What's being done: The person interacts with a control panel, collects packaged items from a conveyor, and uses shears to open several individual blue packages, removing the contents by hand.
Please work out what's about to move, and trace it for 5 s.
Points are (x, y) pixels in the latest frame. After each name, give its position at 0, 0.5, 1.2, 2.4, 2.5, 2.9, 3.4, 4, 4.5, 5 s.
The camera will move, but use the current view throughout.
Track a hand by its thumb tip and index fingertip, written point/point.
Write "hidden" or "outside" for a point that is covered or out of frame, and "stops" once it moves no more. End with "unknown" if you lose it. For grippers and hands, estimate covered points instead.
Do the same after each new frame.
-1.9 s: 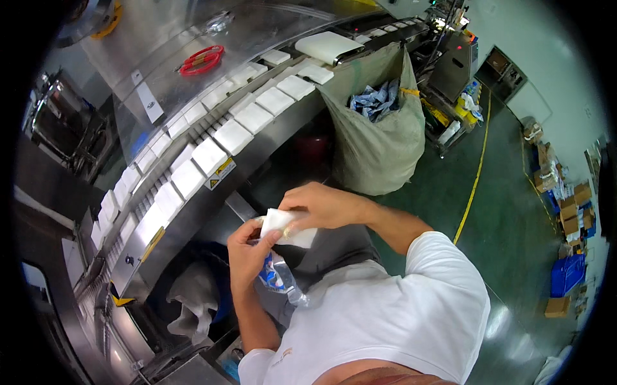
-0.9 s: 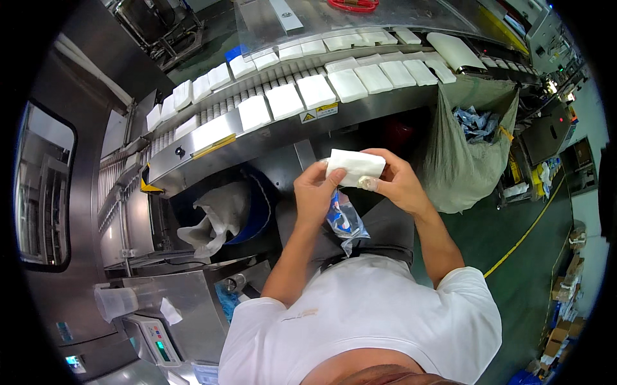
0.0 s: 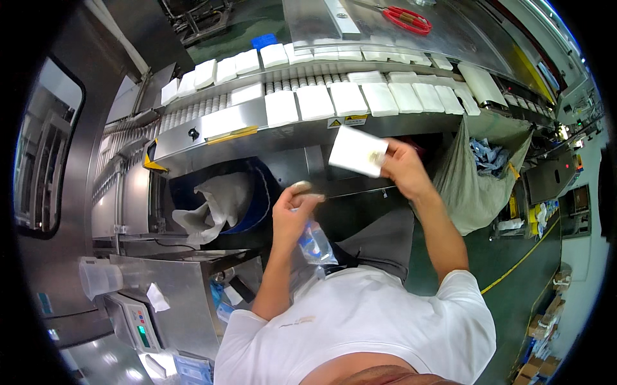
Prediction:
white folded wipe stack: (358, 151) (354, 51) hidden hidden hidden hidden hidden hidden hidden hidden
blue plastic wipe package: (315, 244) (308, 258) (380, 216) hidden hidden hidden hidden hidden hidden hidden
blue plastic wipe package: hidden hidden hidden hidden hidden (195, 379) (184, 369) (267, 265) (326, 216) (298, 224)
left hand: (315, 198)/(309, 186) (304, 217)/(296, 206) (383, 176)/(372, 164) (359, 60)/(353, 50) (356, 63)/(350, 47) (311, 195)/(302, 181) (193, 346)/(179, 361) (277, 275)/(253, 248) (309, 242)/(293, 214) (321, 233)/(305, 217)
right hand: (376, 153)/(369, 145) (370, 35)/(370, 35) (387, 226)/(382, 209) (470, 180)/(470, 178) (468, 180)/(470, 178) (397, 186)/(394, 177) (279, 222)/(266, 220) (271, 259)/(268, 244) (336, 209)/(334, 204) (411, 84)/(407, 68)

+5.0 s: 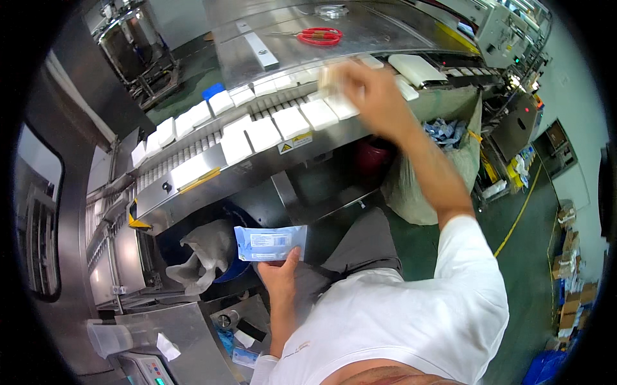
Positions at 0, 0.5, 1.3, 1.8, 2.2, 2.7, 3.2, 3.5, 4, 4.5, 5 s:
red-handled shears: (315, 37) (313, 36) (361, 229) (362, 230) (374, 204) (334, 29) (324, 36) stops
blue plastic wipe package: (271, 243) (281, 245) (261, 206) (271, 210) (239, 231) (285, 235) (290, 229) (310, 229) (300, 261) (317, 223) (352, 203)
left hand: (298, 248)/(281, 238) (303, 257)/(284, 241) (289, 219)/(275, 206) (298, 227)/(282, 213) (267, 240)/(250, 227) (305, 253)/(292, 235) (302, 249)/(302, 235) (288, 249)/(285, 233) (290, 231)/(292, 235) (304, 187)/(302, 190) (319, 180)/(320, 184)
right hand: (325, 89)/(321, 78) (315, 40)/(323, 32) (360, 246)/(358, 226) (359, 245)/(364, 228) (381, 214)/(381, 196) (335, 25)/(337, 20) (332, 236)/(311, 227) (334, 240)/(326, 235) (313, 250)/(308, 245) (350, 236)/(350, 217) (365, 186)/(362, 174)

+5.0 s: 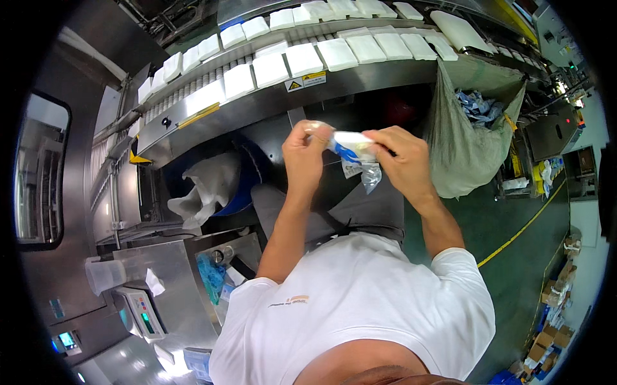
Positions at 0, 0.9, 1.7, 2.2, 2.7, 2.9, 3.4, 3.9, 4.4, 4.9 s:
red-handled shears: outside outside outside outside outside outside outside outside (405, 12) (348, 181)
blue plastic wipe package: (354, 160) (350, 201) (335, 205) (419, 122) hidden hidden hidden hidden hidden hidden
white folded wipe stack: (353, 141) (372, 137) hidden hidden hidden hidden hidden hidden hidden hidden
blue plastic wipe package: hidden hidden hidden hidden (196, 358) (196, 358) (200, 271) (273, 195) (238, 160) (237, 144)
left hand: (324, 126)/(325, 130) (368, 154)/(364, 140) (332, 159)/(327, 152) (388, 124)/(380, 109) (216, 279)/(207, 281) (201, 347)/(196, 364) (215, 279)/(201, 270) (292, 225)/(272, 200) (266, 177)/(249, 163) (272, 161)/(247, 147)
right hand: (374, 143)/(373, 129) (381, 140)/(380, 125) (410, 4)/outside (437, 128)/(438, 127) (429, 95)/(429, 91) (360, 83)/(358, 72) (305, 93)/(301, 73) outside (394, 35)/(393, 8) (344, 203)/(346, 179)

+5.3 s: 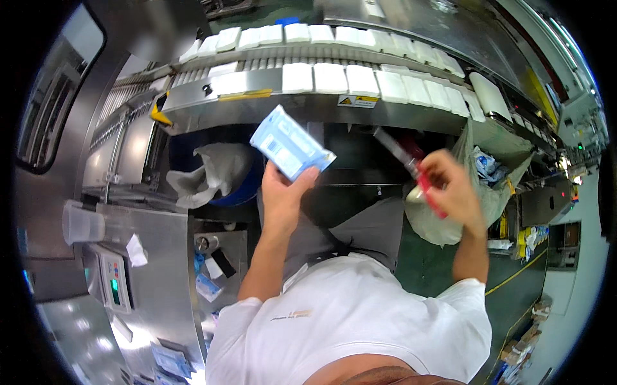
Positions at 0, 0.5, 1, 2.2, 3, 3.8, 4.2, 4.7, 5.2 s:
red-handled shears: (423, 180) (443, 15) (430, 17) stops
blue plastic wipe package: (291, 144) (333, 180) (328, 169) (287, 165) (327, 178) (313, 191) (336, 203) (322, 216) (323, 214)
white folded wipe stack: hidden hidden hidden hidden (333, 166) (368, 161) (364, 175) (362, 177) (357, 168)
left hand: (314, 171)/(299, 154) (344, 210)/(334, 188) (340, 196)/(334, 178) (255, 135)/(259, 138) (309, 149)/(303, 154) (315, 153)/(307, 141) (346, 179)/(345, 165) (347, 192)/(339, 160) (344, 180)/(341, 166)
right hand: (420, 185)/(426, 170) (438, 15)/(453, 21) (435, 40)/(431, 22) (363, 208)/(365, 204) (350, 175)/(348, 163) (374, 174)/(382, 151) (372, 183)/(377, 167) (378, 178)/(377, 163) (372, 167)/(368, 156)

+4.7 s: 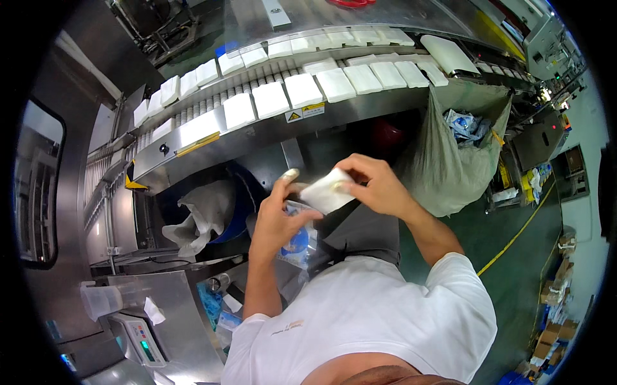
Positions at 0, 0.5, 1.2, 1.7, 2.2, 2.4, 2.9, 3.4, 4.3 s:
blue plastic wipe package: (299, 241) (300, 238) (283, 263) (280, 263) (340, 205) (414, 137) hidden hidden hidden
white folded wipe stack: (328, 192) (322, 182) (325, 32) (286, 42) hidden hidden hidden hidden hidden
blue plastic wipe package: hidden hidden hidden hidden hidden hidden outside outside (312, 230)
left hand: (317, 210)/(301, 180) (311, 198)/(306, 185) (277, 228)/(273, 222) (271, 231)/(264, 223) (330, 173)/(314, 158) (342, 182)/(325, 160) (228, 287)/(209, 285) (203, 376)/outside (299, 242)/(281, 206)
right hand: (344, 187)/(339, 172) (338, 176)/(331, 165) (331, 29)/(330, 27) (296, 40)/(299, 37) (346, 224)/(339, 203) (418, 147)/(422, 152) (455, 111)/(464, 107) (332, 133)/(328, 121) (307, 217)/(314, 220)

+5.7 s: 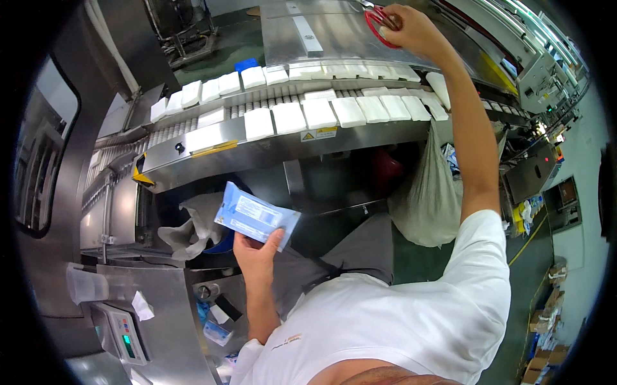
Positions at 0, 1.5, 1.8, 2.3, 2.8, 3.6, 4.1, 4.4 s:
red-handled shears: (380, 20) (395, 38) (357, 26) (383, 39) stops
blue plastic wipe package: (256, 217) (317, 213) (316, 216) (324, 208) (306, 226) (296, 215) (311, 209) (313, 204)
white folded wipe stack: hidden hidden hidden hidden hidden hidden (312, 199) (323, 190)
left hand: (283, 229)/(260, 213) (328, 236)/(312, 215) (313, 234)/(300, 216) (300, 224)/(305, 214) (289, 201)/(291, 201) (284, 192)/(288, 193) (269, 183)/(277, 183) (264, 186)/(274, 184)
right hand: (388, 37)/(390, 23) (389, 44)/(404, 42) (349, 35)/(352, 28) (343, 226)/(341, 222) (326, 227)/(324, 223) (315, 210)/(311, 202) (329, 204)/(328, 196) (334, 195)/(334, 185)

